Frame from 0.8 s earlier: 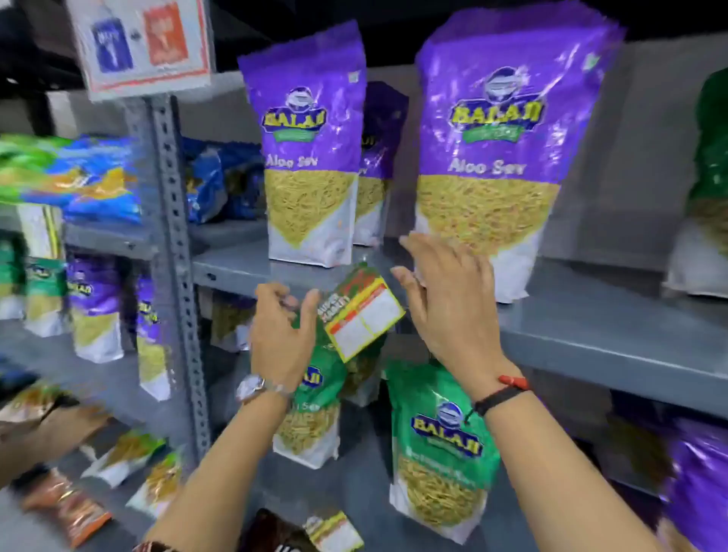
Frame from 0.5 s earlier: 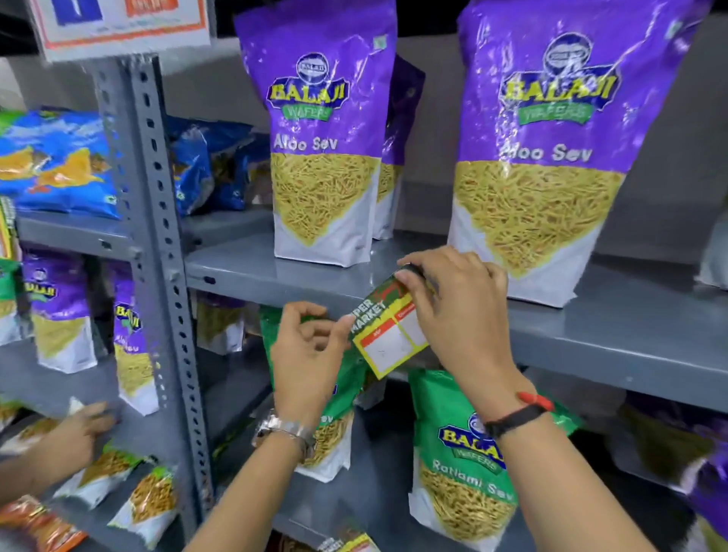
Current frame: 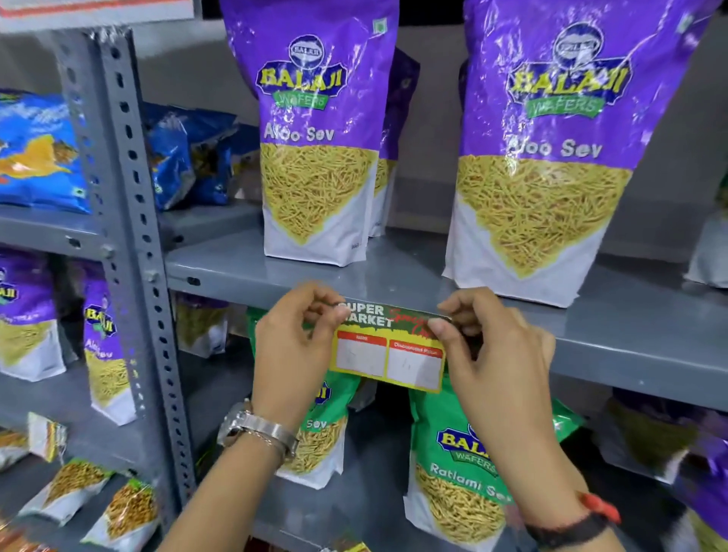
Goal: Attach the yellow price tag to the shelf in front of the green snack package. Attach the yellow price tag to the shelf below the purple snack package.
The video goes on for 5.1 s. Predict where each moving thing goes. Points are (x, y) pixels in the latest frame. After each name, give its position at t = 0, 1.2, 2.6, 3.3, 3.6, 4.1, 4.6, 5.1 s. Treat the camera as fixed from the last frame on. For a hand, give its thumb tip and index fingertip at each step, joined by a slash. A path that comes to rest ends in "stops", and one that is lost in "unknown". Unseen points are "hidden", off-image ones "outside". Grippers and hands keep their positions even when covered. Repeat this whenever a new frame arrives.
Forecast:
yellow supermarket price tag: (389, 345) (386, 346) (393, 359) stops
yellow supermarket price tag: (354, 547) (354, 547) outside outside outside outside outside outside
left hand: (343, 307)/(345, 308) (343, 299)/(339, 295) outside outside/(311, 551) (310, 546)/outside outside/(314, 533) outside/(311, 539) outside
right hand: (426, 322)/(430, 319) (433, 324)/(443, 309) (355, 548)/(345, 541) outside outside outside outside outside

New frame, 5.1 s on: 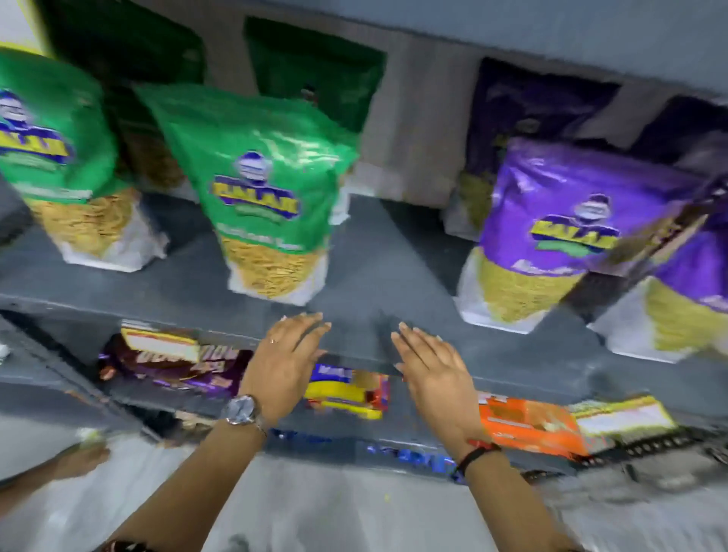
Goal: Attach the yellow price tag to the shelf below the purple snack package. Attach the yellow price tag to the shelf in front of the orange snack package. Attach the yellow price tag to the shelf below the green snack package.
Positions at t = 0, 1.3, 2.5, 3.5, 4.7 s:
yellow supermarket price tag: (620, 418) (633, 428) (592, 420) outside hidden
yellow supermarket price tag: hidden outside outside outside (723, 182)
left hand: (322, 344)/(319, 329) (574, 398)/(575, 400) (551, 388)/(550, 366) outside outside
right hand: (401, 367)/(399, 337) (641, 427)/(627, 409) (621, 403)/(618, 394) outside outside

